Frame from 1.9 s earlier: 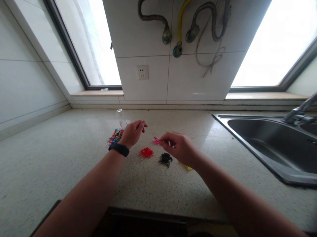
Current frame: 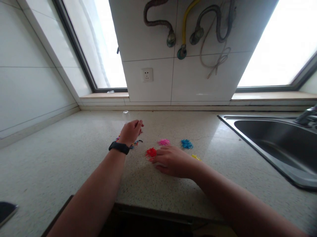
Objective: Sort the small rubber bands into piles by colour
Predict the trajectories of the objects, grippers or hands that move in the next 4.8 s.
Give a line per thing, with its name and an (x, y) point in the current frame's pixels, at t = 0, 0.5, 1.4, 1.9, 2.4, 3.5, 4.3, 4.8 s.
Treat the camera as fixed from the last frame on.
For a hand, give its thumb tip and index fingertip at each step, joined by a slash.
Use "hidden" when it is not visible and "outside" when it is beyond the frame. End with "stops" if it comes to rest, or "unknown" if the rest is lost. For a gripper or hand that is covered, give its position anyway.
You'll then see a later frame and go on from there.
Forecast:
yellow rubber band: hidden hidden hidden hidden hidden (167, 139) (171, 133) (172, 132)
left hand: (142, 121)/(143, 127) (138, 130)/(135, 131) (137, 134)/(135, 135) (137, 133)/(135, 134) (143, 127)/(142, 128) (169, 140)/(168, 141) (168, 138)/(168, 138) (166, 138)/(168, 138)
right hand: (157, 167)/(152, 164) (173, 147)/(170, 147) (175, 147)/(172, 147) (175, 147)/(172, 148) (175, 146)/(173, 148) (168, 145)/(169, 143) (174, 137)/(174, 137) (175, 135)/(175, 136)

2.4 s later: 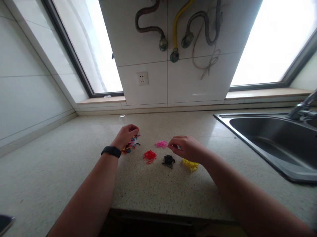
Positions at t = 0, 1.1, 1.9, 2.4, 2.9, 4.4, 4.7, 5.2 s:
yellow rubber band: hidden (163, 141) (167, 135) (168, 133) (170, 132) (179, 124) (185, 127) (186, 142)
left hand: (140, 130)/(139, 131) (165, 141)/(164, 143) (164, 140)/(164, 140) (162, 140)/(164, 140) (162, 141)/(162, 140) (159, 138)/(161, 141) (157, 136)/(159, 140) (155, 136)/(157, 140)
right hand: (172, 148)/(170, 149) (165, 147)/(166, 144) (170, 138)/(171, 139) (171, 137)/(171, 137) (173, 136)/(173, 137) (180, 128)/(181, 131) (187, 130)/(186, 133) (187, 145)/(189, 146)

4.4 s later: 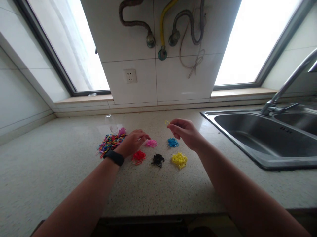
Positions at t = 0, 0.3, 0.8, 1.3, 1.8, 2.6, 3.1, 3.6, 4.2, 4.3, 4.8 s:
yellow rubber band: (167, 122) (172, 125) (174, 140) (182, 159) hidden hidden hidden hidden hidden hidden hidden
black rubber band: hidden hidden hidden hidden hidden (126, 145) (127, 145) (128, 143) (130, 142) (130, 143) (143, 136)
left hand: (148, 137)/(150, 141) (145, 136)/(148, 139) (144, 136)/(146, 139) (144, 135)/(145, 140) (143, 135)/(144, 141) (126, 137)/(127, 138) (125, 144)/(125, 145) (126, 144)/(126, 144) (127, 143)/(128, 142) (128, 143)/(128, 143) (141, 138)/(141, 139)
right hand: (168, 126)/(169, 129) (174, 128)/(174, 131) (176, 143)/(177, 144) (187, 159)/(189, 161) (176, 141)/(181, 144) (174, 139)/(174, 141) stops

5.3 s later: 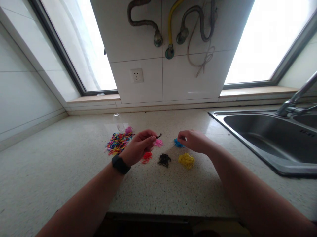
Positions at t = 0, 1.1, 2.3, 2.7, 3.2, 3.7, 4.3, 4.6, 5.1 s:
black rubber band: (159, 136) (169, 160) hidden hidden hidden hidden hidden hidden hidden
blue rubber band: hidden hidden hidden hidden hidden (152, 134) (171, 131) (169, 134) (166, 142)
red rubber band: hidden hidden hidden hidden hidden hidden (173, 129) (170, 132) (163, 142)
left hand: (155, 138)/(155, 138) (169, 165)/(169, 164) (119, 119)/(125, 126) (112, 118)/(121, 125) (112, 118)/(122, 125) (121, 119)/(128, 128) (146, 131)/(146, 140) (150, 135)/(150, 141) (160, 144)/(161, 143)
right hand: (180, 140)/(180, 142) (179, 141)/(179, 142) (163, 137)/(162, 138) (135, 142)/(132, 142) (133, 144)/(132, 144) (155, 136)/(155, 136) (174, 132)/(176, 132) (172, 135)/(174, 134) (167, 145)/(167, 143)

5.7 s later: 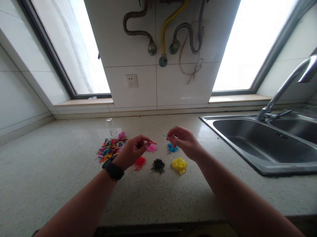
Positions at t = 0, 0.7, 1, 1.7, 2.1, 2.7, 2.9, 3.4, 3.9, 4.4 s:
blue rubber band: (165, 136) (174, 139) (173, 140) (174, 145) hidden hidden hidden hidden hidden hidden
red rubber band: (154, 143) (153, 144) (152, 144) (150, 143) (144, 137) (144, 148) (138, 159) (138, 160) (137, 159) hidden
left hand: (150, 144)/(150, 144) (149, 145)/(150, 145) (149, 145)/(149, 145) (146, 144)/(146, 144) (141, 138)/(142, 139) (141, 147)/(140, 149) (137, 158)/(134, 161) (137, 162)/(133, 165) (137, 159)/(131, 164) (137, 146)/(129, 152)
right hand: (167, 139)/(168, 137) (177, 141)/(177, 137) (176, 143)/(178, 138) (176, 144)/(175, 143) (176, 141)/(176, 142) stops

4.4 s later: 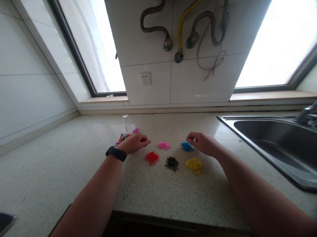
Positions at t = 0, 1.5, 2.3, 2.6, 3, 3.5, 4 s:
black rubber band: hidden hidden (140, 130) (142, 127) (148, 129) (167, 145) (173, 162)
left hand: (151, 142)/(143, 147) (139, 135)/(140, 135) (140, 129)/(139, 129) (141, 126)/(141, 126) (147, 128)/(147, 126) (165, 144)/(165, 143) (171, 164)/(172, 164)

